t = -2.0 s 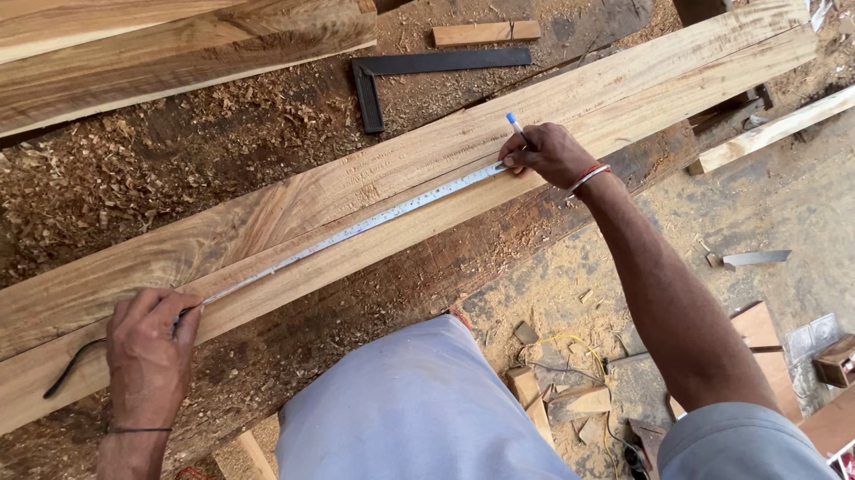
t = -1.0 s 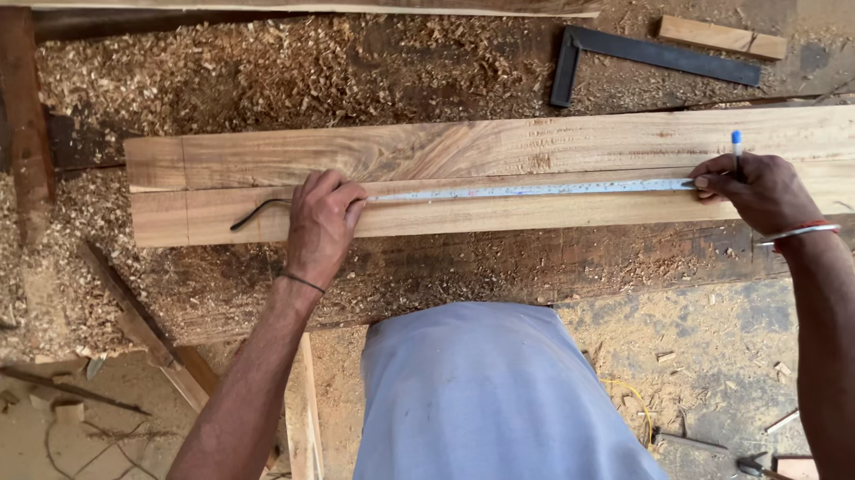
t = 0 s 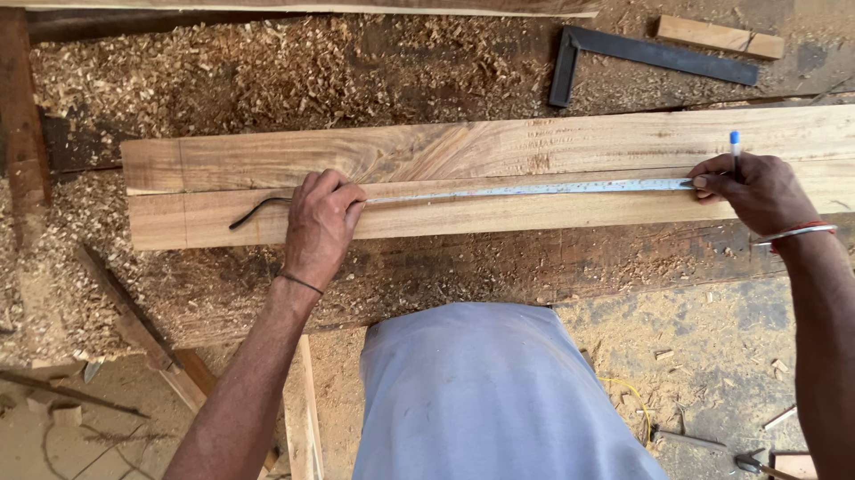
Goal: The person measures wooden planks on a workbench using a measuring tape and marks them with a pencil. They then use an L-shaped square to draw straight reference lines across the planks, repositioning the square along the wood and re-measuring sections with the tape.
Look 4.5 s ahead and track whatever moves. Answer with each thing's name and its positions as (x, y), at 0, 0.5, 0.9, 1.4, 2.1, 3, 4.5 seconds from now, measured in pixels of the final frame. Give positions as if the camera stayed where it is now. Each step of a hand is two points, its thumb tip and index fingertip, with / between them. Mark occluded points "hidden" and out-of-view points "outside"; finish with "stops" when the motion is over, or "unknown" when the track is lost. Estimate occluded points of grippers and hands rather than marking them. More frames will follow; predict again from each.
tape measure with white blade and black strap: (521, 189) (499, 192) (498, 192) (503, 194) (518, 191) (523, 183) (326, 202)
blue and white pen: (736, 152) (721, 157) (720, 155) (722, 153) (735, 152) (742, 143) (491, 143)
left hand: (362, 208)/(361, 200) (352, 209)/(351, 199) (347, 210)/(347, 201) (355, 212)/(353, 204) (361, 209)/(358, 201) (374, 201)/(369, 196) (209, 228)/(206, 218)
right hand: (703, 178)/(697, 176) (692, 180)/(684, 178) (689, 179)/(682, 177) (695, 178)/(685, 176) (701, 179)/(695, 175) (708, 171)/(702, 168) (476, 175)/(477, 178)

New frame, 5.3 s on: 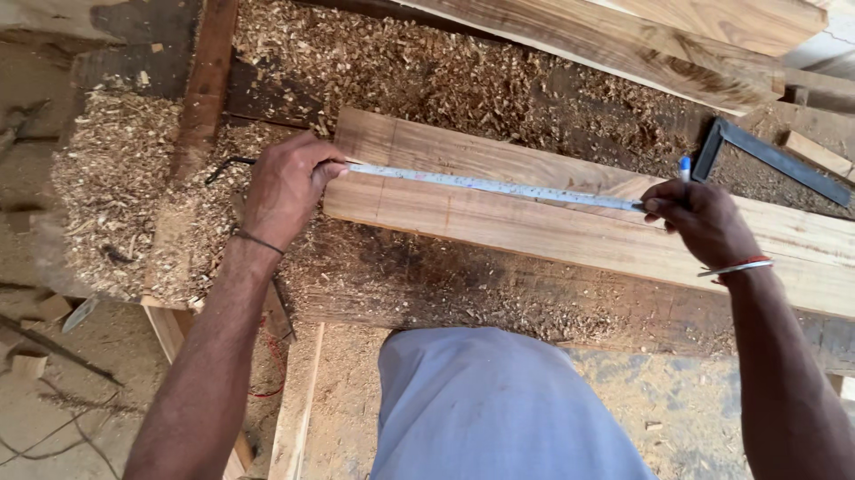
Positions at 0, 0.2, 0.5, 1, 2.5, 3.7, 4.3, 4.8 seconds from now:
tape measure with white blade and black strap: (486, 185) (482, 192) (504, 205) (531, 217) stops
blue and white pen: (685, 176) (682, 185) (701, 213) (734, 233) (759, 240) (677, 257) (650, 265) (629, 257)
left hand: (348, 169)/(341, 162) (352, 180)/(352, 165) (370, 191)/(367, 180) (387, 202)/(385, 194) (378, 202)/(384, 193) stops
right hand: (653, 201)/(647, 203) (652, 211)/(644, 213) (678, 232)/(673, 237) (711, 245)/(705, 248) (735, 231)/(719, 237) (662, 235)/(640, 225) (627, 245)/(613, 235) (606, 242)/(594, 235)

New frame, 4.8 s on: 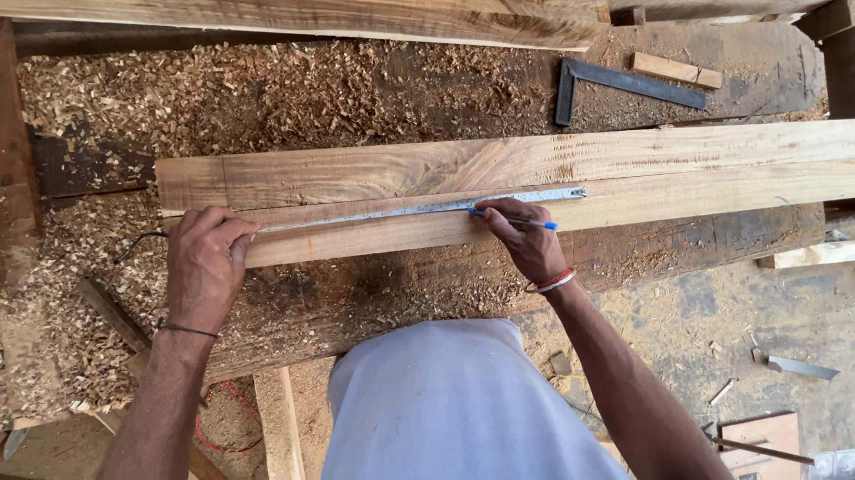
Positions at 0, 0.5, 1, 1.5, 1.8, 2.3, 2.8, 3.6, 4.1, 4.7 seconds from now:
blue and white pen: (514, 219) (513, 219) (512, 218) (537, 205) (582, 178) (597, 170) (595, 173) (599, 172) (556, 209) (514, 215)
right hand: (488, 212)/(479, 207) (487, 212)/(479, 207) (487, 211)/(481, 207) (516, 193)/(499, 203) (581, 181)/(576, 176) (592, 183)/(581, 181) (588, 182)/(580, 182) (583, 181)/(579, 181) (548, 190)/(523, 205) (491, 210)/(484, 204)

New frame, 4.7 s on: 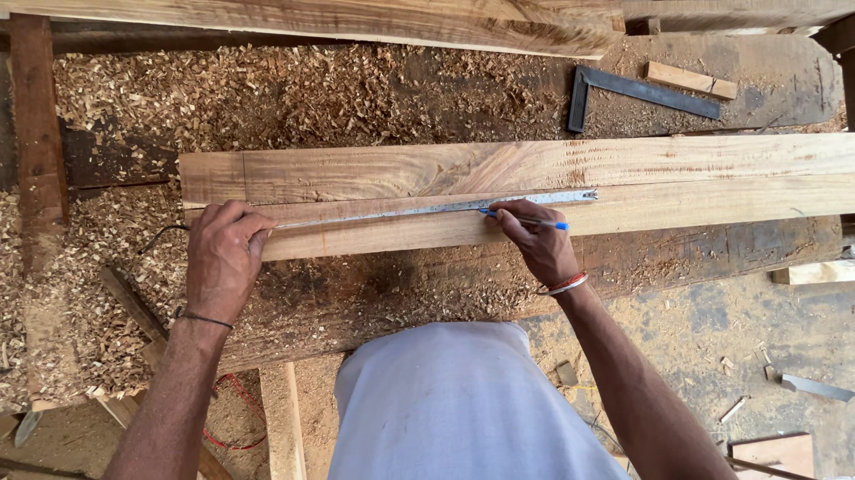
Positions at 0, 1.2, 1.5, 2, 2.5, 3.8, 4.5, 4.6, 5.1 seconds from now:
tape measure with white blade and black strap: (427, 209) (433, 208) (441, 203) (371, 192) (371, 202) (343, 214) (339, 215) (337, 215) (362, 209)
blue and white pen: (525, 219) (625, 186) (601, 181) (574, 135) (529, 150) (499, 168) (493, 174) (493, 174) (512, 171)
left hand: (269, 236)/(270, 229) (278, 225)/(283, 225) (273, 218)/(280, 218) (197, 228)/(196, 224) (239, 222)/(233, 219) (221, 237)/(219, 232) (216, 238)/(212, 232) (217, 236)/(211, 230) (234, 227)/(234, 215)
right hand: (502, 213)/(495, 207) (598, 179)/(578, 195) (599, 188)/(598, 184) (552, 164)/(548, 161) (515, 179)/(513, 180) (489, 195)/(492, 196) (483, 197)/(488, 198) (485, 198)/(488, 197) (503, 194)/(500, 190)

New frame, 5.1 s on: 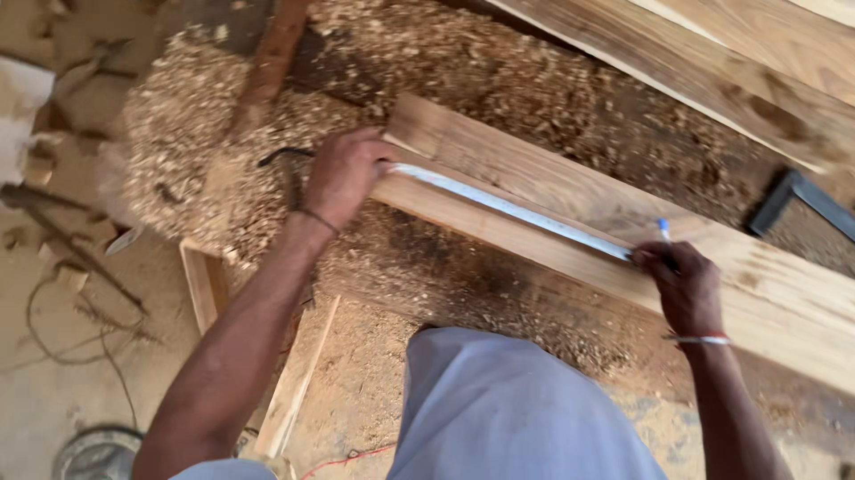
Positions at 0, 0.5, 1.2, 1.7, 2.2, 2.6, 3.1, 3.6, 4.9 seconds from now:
tape measure with white blade and black strap: (505, 207) (515, 209) (518, 214) (518, 213) (520, 214) (524, 214) (526, 216) (529, 216) (539, 219)
blue and white pen: (665, 239) (681, 244) (685, 249) (685, 250) (690, 250) (698, 249) (700, 249) (707, 247) (476, 211)
left hand: (392, 170)/(397, 159) (401, 180)/(405, 168) (404, 184)/(402, 177) (401, 181)/(402, 176) (401, 178)/(401, 180) (409, 177)/(410, 177) (411, 181)/(406, 180) (410, 177)/(403, 185) (413, 167)/(414, 178)
right hand: (644, 256)/(642, 250) (651, 258)/(653, 256) (654, 264)/(654, 261) (653, 262)/(655, 259) (657, 263)/(657, 260) (663, 263)/(662, 261) (664, 263)/(663, 262) (668, 262)/(666, 262) (460, 203)/(450, 194)

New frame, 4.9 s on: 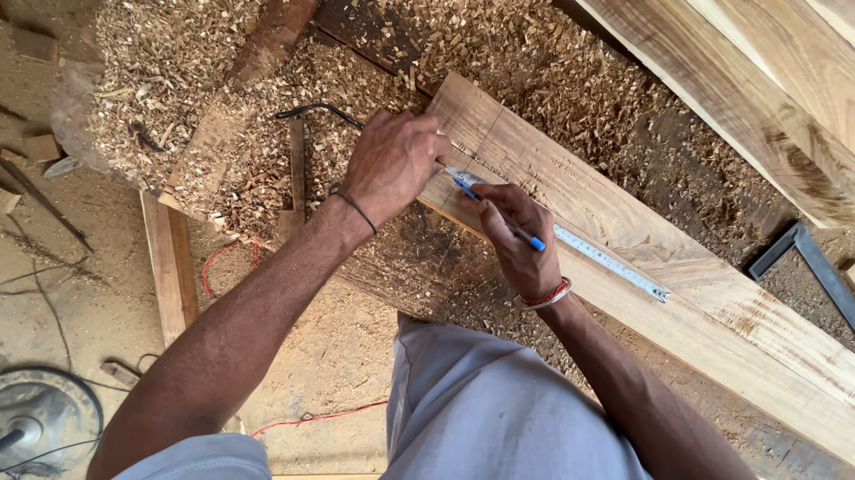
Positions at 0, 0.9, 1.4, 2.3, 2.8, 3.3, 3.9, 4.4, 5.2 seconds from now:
tape measure with white blade and black strap: (558, 232) (558, 233) (559, 233) (549, 226) (524, 216) (514, 213) (510, 213) (528, 218) (536, 221)
blue and white pen: (501, 216) (496, 209) (497, 207) (722, 297) (690, 306) (668, 287) (665, 286) (676, 289) (687, 296)
left hand: (434, 152)/(433, 163) (433, 155)/(434, 162) (435, 159)/(432, 166) (431, 155)/(426, 167) (416, 168)/(412, 159) (401, 161)/(399, 155) (403, 158)/(408, 152) (414, 155)/(420, 150) (418, 168)/(420, 160)
right hand: (486, 205)/(475, 192) (483, 201)/(471, 186) (483, 199)/(472, 183) (716, 271)/(669, 280) (669, 303)/(661, 282) (645, 284)/(640, 280) (639, 284)/(636, 280) (651, 290)/(647, 283) (656, 289)/(654, 284)

